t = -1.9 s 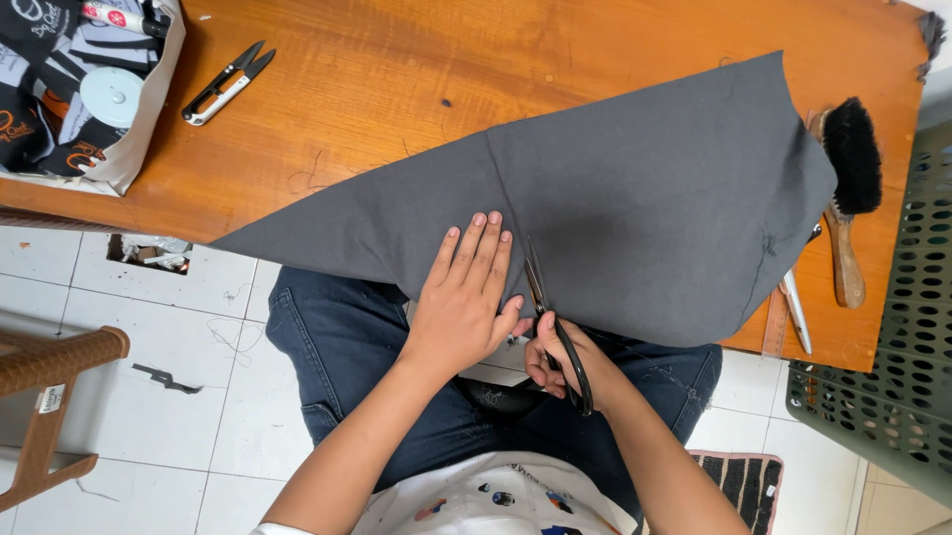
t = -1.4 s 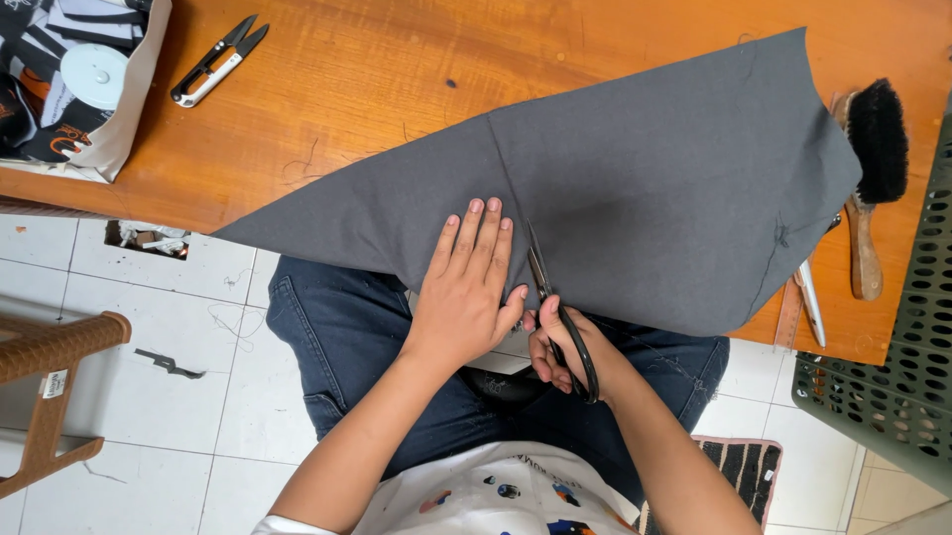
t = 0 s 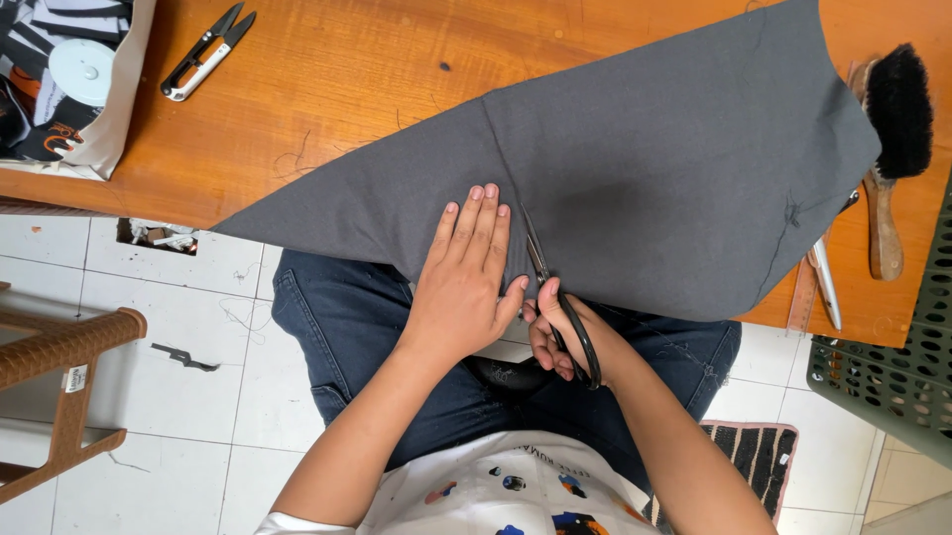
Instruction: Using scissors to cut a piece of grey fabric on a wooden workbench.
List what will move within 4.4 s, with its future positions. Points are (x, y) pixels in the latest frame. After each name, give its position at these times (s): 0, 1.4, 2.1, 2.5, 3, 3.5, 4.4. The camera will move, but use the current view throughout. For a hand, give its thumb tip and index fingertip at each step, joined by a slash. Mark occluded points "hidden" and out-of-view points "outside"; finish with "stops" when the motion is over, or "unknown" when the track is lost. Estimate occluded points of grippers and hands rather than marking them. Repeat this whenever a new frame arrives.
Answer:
left hand: (524, 276)/(507, 206) (522, 277)/(502, 208) (523, 278)/(502, 206) (523, 276)/(503, 207) (525, 291)/(501, 226) (516, 254)/(478, 188) (516, 255)/(474, 190)
right hand: (543, 266)/(529, 361) (544, 279)/(520, 330) (539, 272)/(521, 322) (537, 273)/(520, 323) (547, 288)/(533, 336) (551, 287)/(535, 339) (541, 285)/(528, 342)

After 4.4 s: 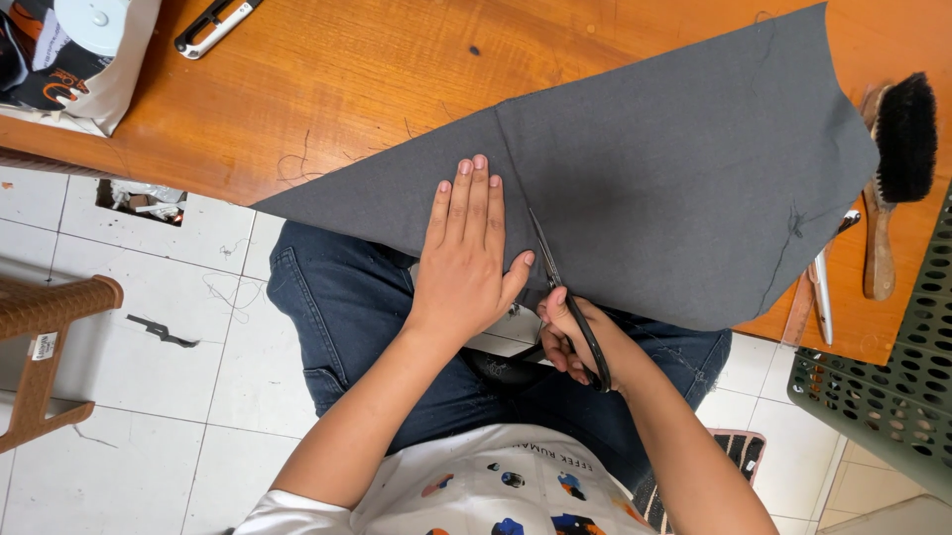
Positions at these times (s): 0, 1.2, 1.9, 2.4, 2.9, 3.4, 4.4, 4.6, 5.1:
right hand: (553, 281)/(532, 337) (547, 276)/(526, 331) (549, 286)/(535, 345) (541, 268)/(546, 353) (534, 274)/(533, 332) (549, 293)/(531, 344) (547, 274)/(520, 326) (544, 274)/(519, 327) (539, 270)/(519, 328)

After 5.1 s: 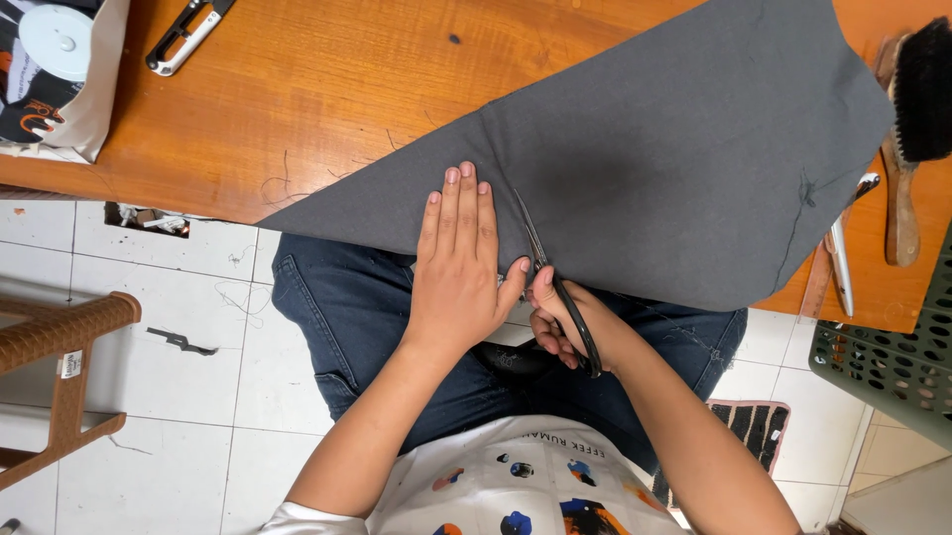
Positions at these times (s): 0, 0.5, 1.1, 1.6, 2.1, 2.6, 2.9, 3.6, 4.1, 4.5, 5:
black-handled scissors: (550, 281) (551, 281) (549, 277) (547, 279) (548, 279) (559, 294) (552, 279) (546, 276) (546, 275) (558, 301) (691, 206)
grey fabric piece: (630, 162) (630, 162) (629, 165) (627, 165) (628, 166) (630, 169) (628, 168) (627, 164) (623, 164) (625, 172) (623, 180)
right hand: (540, 262)/(524, 322) (538, 262)/(526, 321) (538, 262)/(523, 320) (534, 261)/(517, 318) (531, 264)/(519, 320) (549, 275)/(533, 326) (541, 261)/(530, 317) (534, 256)/(519, 311) (535, 255)/(521, 309) (551, 285)/(535, 336) (651, 235)/(715, 203)

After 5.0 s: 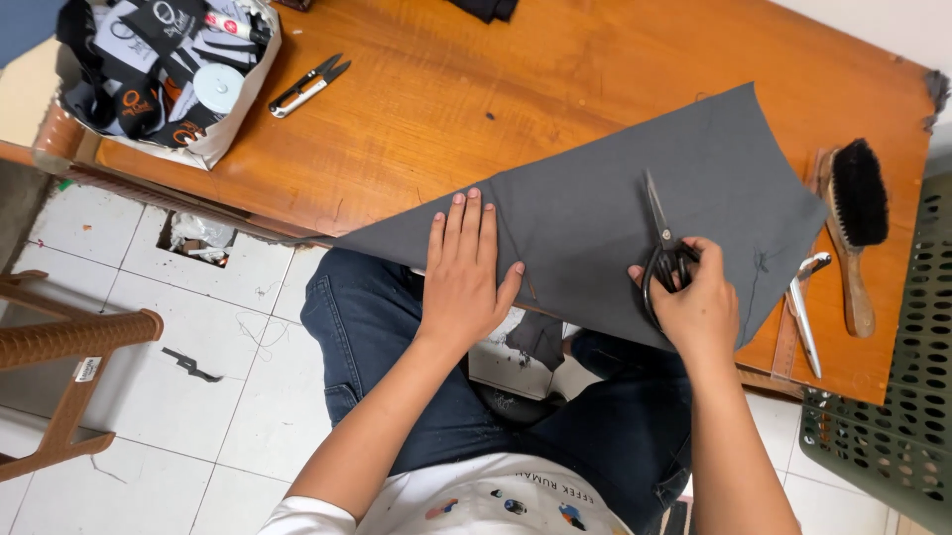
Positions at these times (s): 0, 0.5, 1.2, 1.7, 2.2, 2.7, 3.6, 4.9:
black-handled scissors: (668, 250) (726, 269) (601, 379) (583, 364) (583, 358) (586, 356) (573, 351) (567, 347)
grey fabric piece: (613, 226) (656, 248) (667, 258) (675, 259) (657, 259) (649, 265) (674, 266) (662, 256)
left hand: (519, 264)/(491, 207) (566, 293)/(543, 221) (537, 302)/(552, 224) (543, 309)/(532, 295) (501, 314)/(528, 316) (493, 313)/(495, 301) (463, 321)/(443, 289) (453, 321)/(440, 297)
right hand: (635, 270)/(688, 251) (687, 291)/(741, 270) (598, 380)/(567, 348) (576, 360)/(552, 339) (575, 354)/(550, 341) (578, 348)/(549, 345) (570, 346)/(535, 347) (562, 342)/(533, 351)

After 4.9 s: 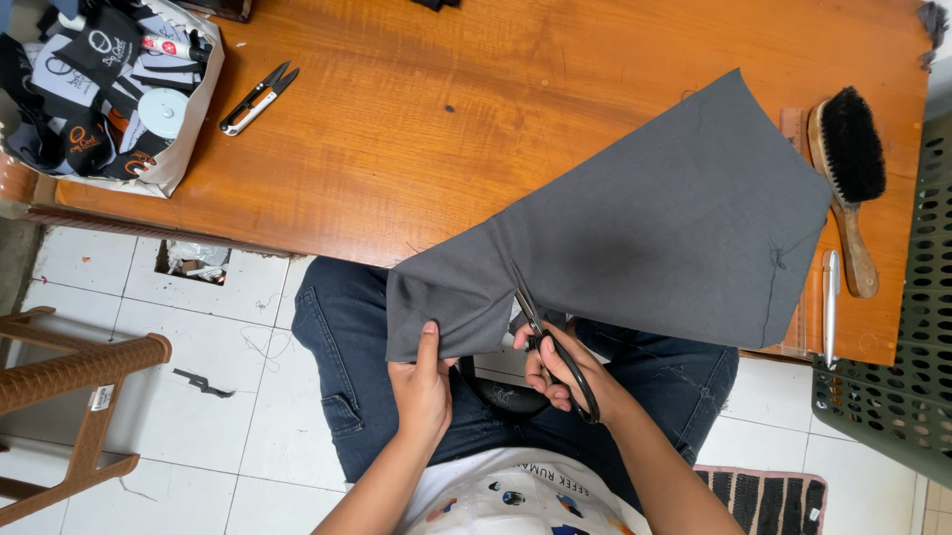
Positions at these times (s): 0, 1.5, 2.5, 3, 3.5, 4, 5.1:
black-handled scissors: (546, 342) (539, 331) (534, 324) stops
right hand: (539, 338)/(514, 348) (535, 321)/(513, 328) (528, 312)/(514, 334) (526, 313)/(513, 332) (523, 309)/(510, 330) stops

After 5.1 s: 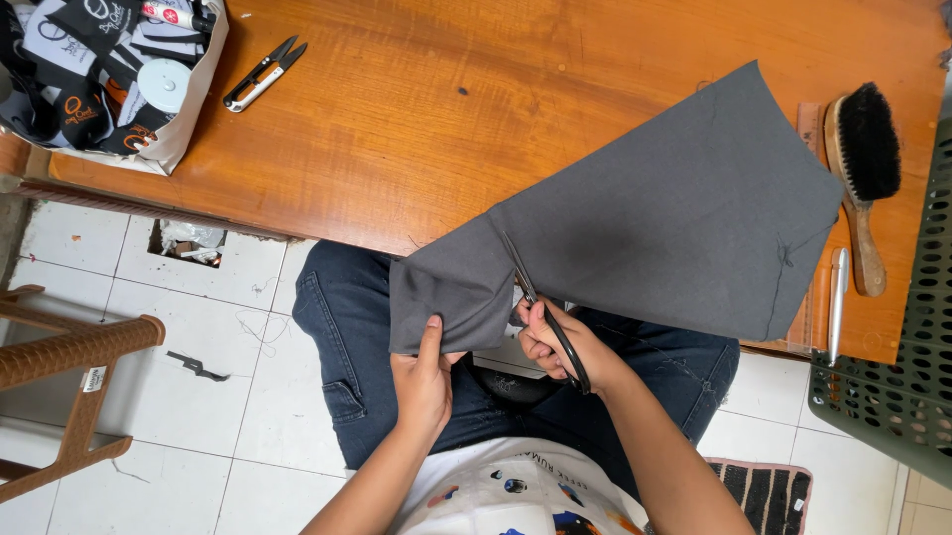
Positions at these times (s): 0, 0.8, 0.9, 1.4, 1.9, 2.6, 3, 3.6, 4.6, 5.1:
black-handled scissors: (540, 311) (540, 311) (538, 309) (536, 306) (536, 306) (537, 307) (536, 303) (532, 299) stops
right hand: (533, 297)/(522, 323) (531, 298)/(519, 321) (530, 296)/(518, 319) (530, 291)/(515, 316) (529, 296)/(509, 312) (530, 297)/(509, 314) (526, 290)/(511, 319) (526, 282)/(512, 315) (525, 288)/(511, 321) (521, 279)/(509, 315)

